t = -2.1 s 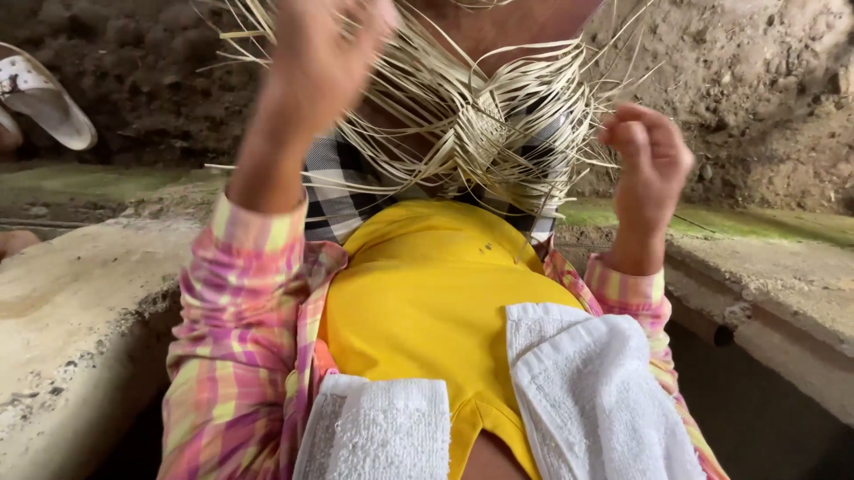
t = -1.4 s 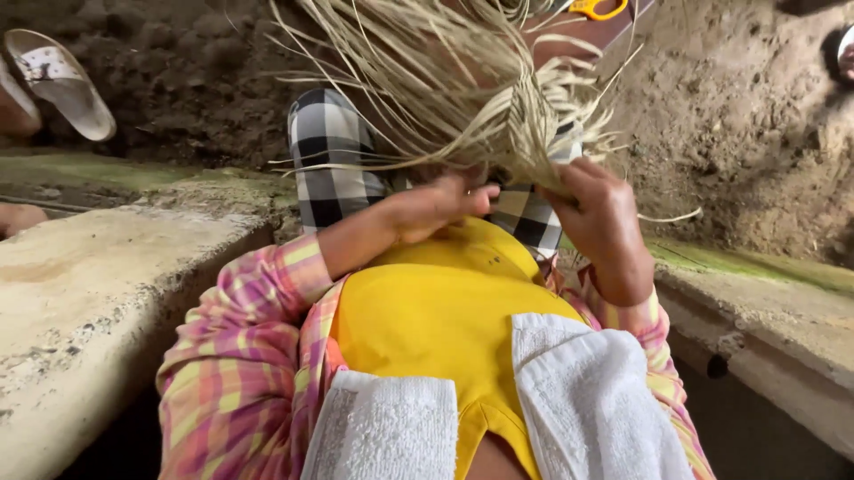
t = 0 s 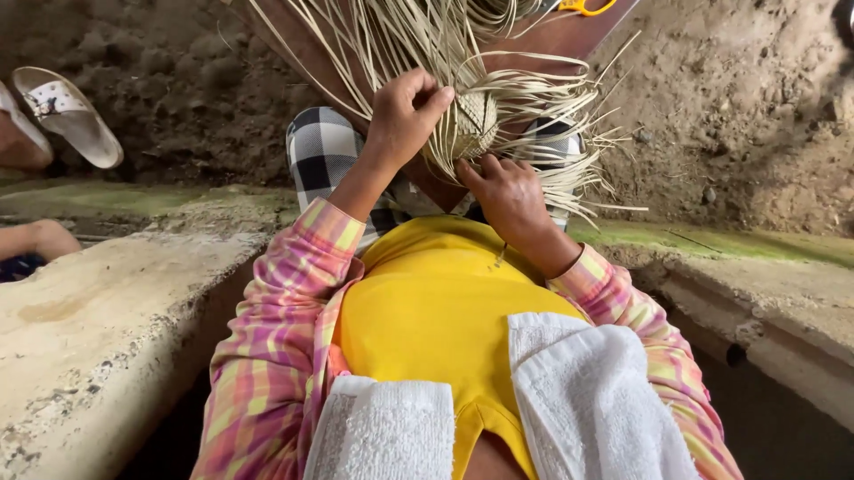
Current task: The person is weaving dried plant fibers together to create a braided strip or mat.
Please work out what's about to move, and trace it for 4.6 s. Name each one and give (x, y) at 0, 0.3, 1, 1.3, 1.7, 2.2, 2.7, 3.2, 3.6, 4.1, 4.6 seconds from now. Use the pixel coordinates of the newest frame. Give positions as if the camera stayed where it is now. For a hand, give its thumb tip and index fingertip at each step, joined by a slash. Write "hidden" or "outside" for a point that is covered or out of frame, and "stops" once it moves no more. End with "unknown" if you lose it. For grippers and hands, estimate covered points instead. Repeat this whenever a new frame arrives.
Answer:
woven straw piece with long loose fibers: (466, 123) (466, 127) (472, 139) stops
left hand: (449, 95)/(436, 111) (453, 116)/(454, 118) (454, 135)/(457, 128) (445, 135)/(452, 124) (454, 134)/(452, 130) (458, 124)/(452, 136) (466, 143)/(453, 143) (466, 134)/(454, 133) (471, 132)/(456, 138) (463, 147)/(463, 132) (456, 141)/(457, 132)
right hand: (478, 183)/(460, 158) (478, 185)/(462, 160) (615, 233)/(627, 187) (578, 189)/(575, 145) (518, 132)/(515, 122) (477, 160)/(475, 150) (463, 177)/(455, 170) (461, 188)/(450, 177) (485, 180)/(473, 163) (485, 183)/(473, 173) (507, 171)/(500, 153)

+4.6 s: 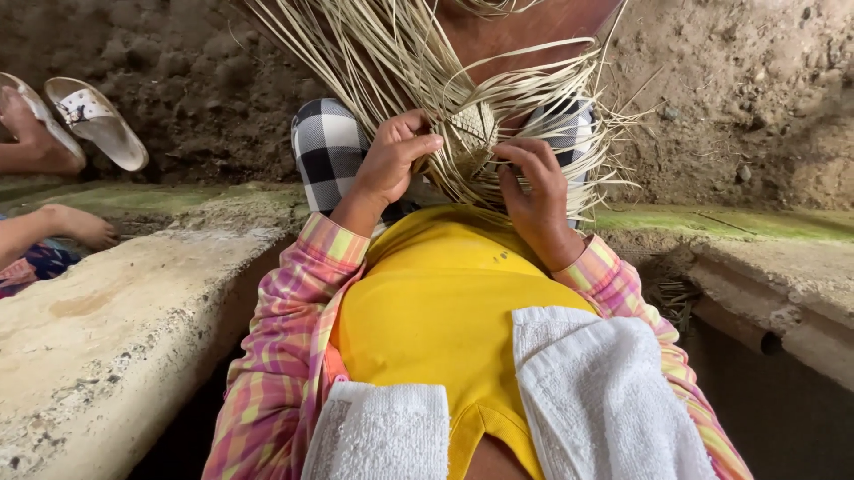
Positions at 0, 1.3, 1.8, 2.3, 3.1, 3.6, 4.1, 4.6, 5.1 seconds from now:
woven straw piece with long loose fibers: (466, 136) (468, 141) (470, 144) (467, 143) (464, 147) (460, 160) (460, 157) (465, 144) (465, 144)
left hand: (447, 138)/(448, 128) (473, 142)/(456, 146) (472, 147)/(463, 142) (473, 139)/(452, 149) (457, 157)/(460, 138) (463, 166)/(452, 154) (445, 143)/(442, 139) (434, 31)/outside (451, 126)/(460, 90)
right hand: (501, 165)/(492, 147) (496, 165)/(470, 142) (493, 161)/(462, 140) (513, 159)/(491, 148) (493, 161)/(464, 141) (464, 134)/(460, 105) (501, 35)/(504, 31) (495, 20)/(496, 20) (589, 282)/(593, 278)

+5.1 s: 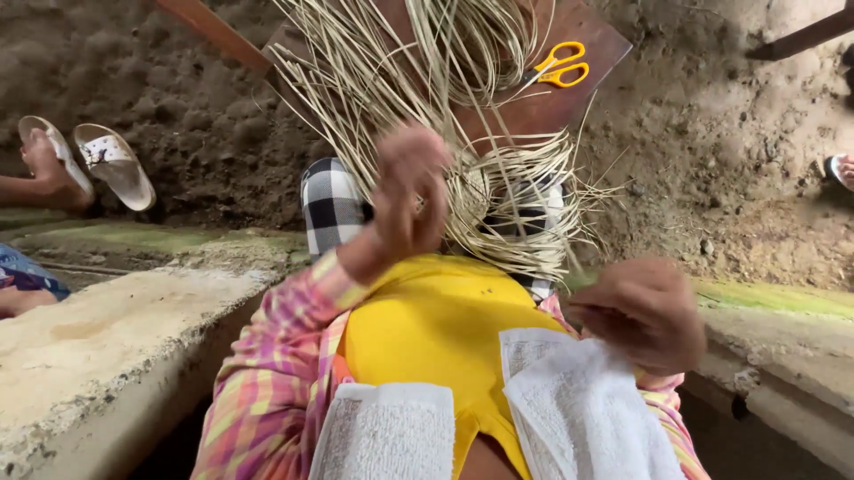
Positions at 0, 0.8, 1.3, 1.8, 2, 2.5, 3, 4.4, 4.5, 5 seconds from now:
single dried fiber strand: hidden (420, 278) (490, 257) (463, 211) (472, 217) (409, 142) (405, 125) (480, 169) (482, 167) (472, 168)
left hand: (451, 176)/(462, 147) (363, 408)/(373, 421) (479, 267)/(468, 266) (451, 221)/(448, 229) (463, 220)/(456, 232) (332, 74)/(334, 84) (316, 65)/(327, 59) (466, 176)/(460, 184) (458, 177)/(450, 187) (450, 172)/(455, 177)
right hand: (570, 315)/(574, 311) (642, 452)/(648, 444) (578, 265)/(577, 234) (576, 199)/(572, 192) (493, 225)/(485, 211) (500, 192)/(503, 204) (491, 186)/(490, 183) (549, 148)/(549, 149) (604, 133)/(602, 134) (478, 172)/(474, 169)

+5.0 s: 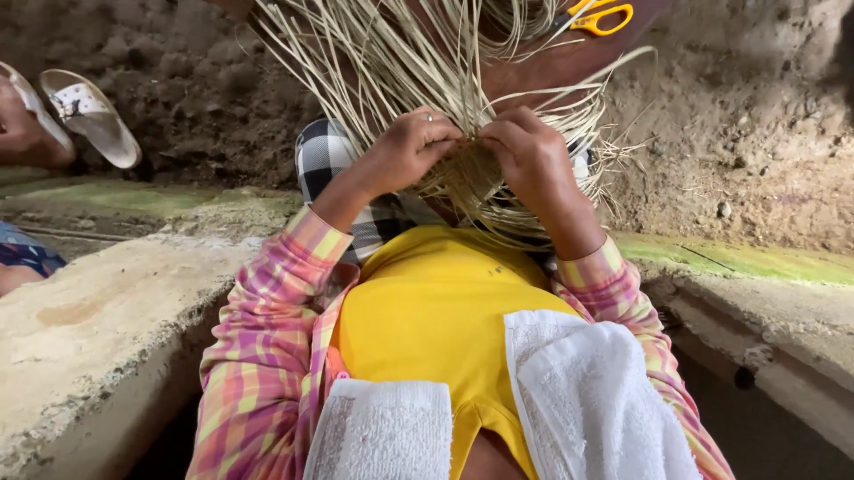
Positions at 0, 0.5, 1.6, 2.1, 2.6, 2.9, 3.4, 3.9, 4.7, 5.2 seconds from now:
woven straw piece with long loose fibers: (472, 165) (473, 164) (473, 167) (476, 179) (474, 168) (474, 171) (474, 165) (478, 167) (479, 170) (485, 178)
left hand: (453, 135)/(458, 141) (458, 145)/(465, 142) (464, 152)/(467, 138) (476, 145)/(480, 138) (474, 135)/(468, 138) (473, 140)/(474, 140) (474, 134)/(470, 129) (475, 144)/(480, 136) (474, 141)/(477, 138) (473, 157)/(477, 148)
right hand: (484, 136)/(479, 132) (481, 136)/(479, 131) (481, 148)/(478, 137) (493, 166)/(489, 157) (489, 150)/(484, 140) (488, 150)/(486, 141) (492, 147)/(485, 138) (484, 142)/(486, 135) (484, 145)/(483, 136) (472, 134)/(478, 130)

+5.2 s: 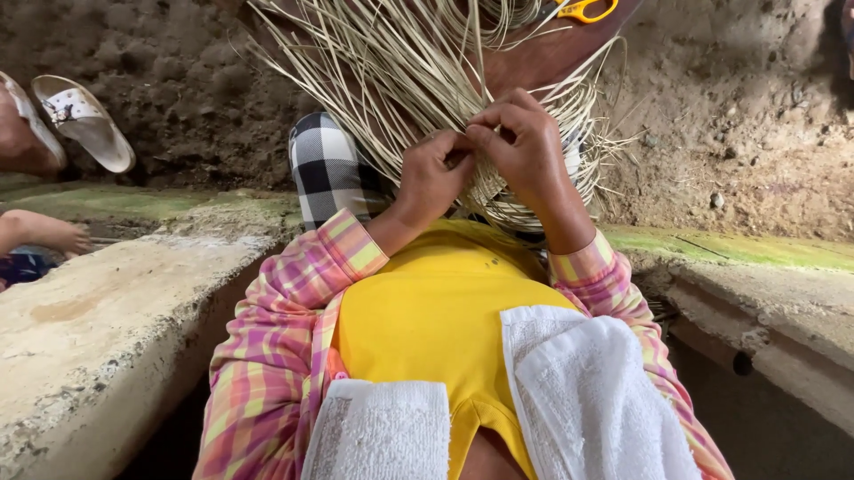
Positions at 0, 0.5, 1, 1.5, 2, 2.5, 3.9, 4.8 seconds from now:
woven straw piece with long loose fibers: (482, 173) (480, 176) (472, 169) (474, 171) (474, 175) (484, 160) (487, 152) (484, 164)
left hand: (470, 153)/(475, 144) (469, 152)/(469, 145) (464, 139)/(467, 138) (464, 139)/(470, 141) (468, 139)/(473, 141) (468, 140)/(466, 143) (471, 125)/(470, 131) (477, 138)/(474, 133)
right hand: (468, 129)/(475, 125) (463, 145)/(469, 136) (474, 173)/(480, 166) (489, 162)/(500, 150) (482, 158)/(483, 165) (495, 136)/(496, 120) (512, 158)/(528, 153) (497, 134)/(491, 131)

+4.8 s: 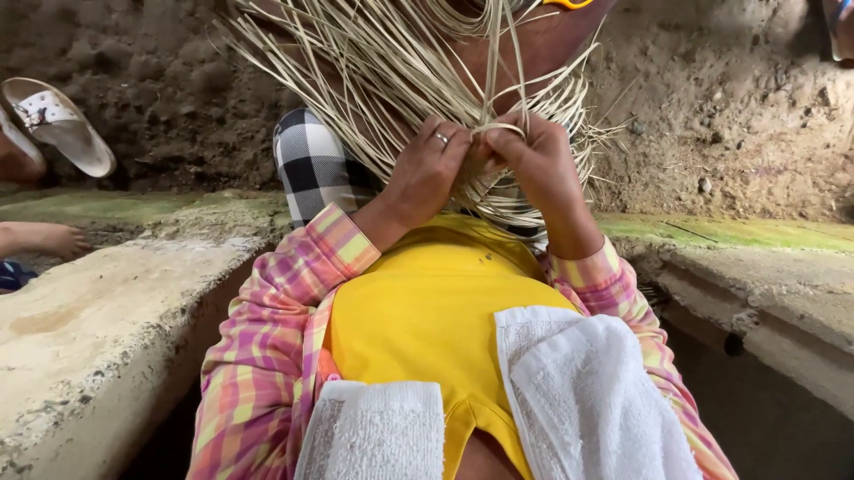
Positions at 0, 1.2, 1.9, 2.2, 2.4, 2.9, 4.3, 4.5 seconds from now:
left hand: (472, 140)/(468, 135) (488, 166)/(488, 161) (475, 144)/(469, 158) (467, 124)/(443, 160) (472, 122)/(444, 158) (476, 143)/(463, 157) (485, 169)/(480, 167) (487, 172)/(484, 167)
right hand: (491, 135)/(486, 132) (461, 107)/(469, 106) (492, 155)/(503, 142) (488, 152)/(511, 150) (483, 163)/(510, 166) (481, 151)/(513, 157) (472, 139)/(469, 132) (467, 127)/(473, 128)

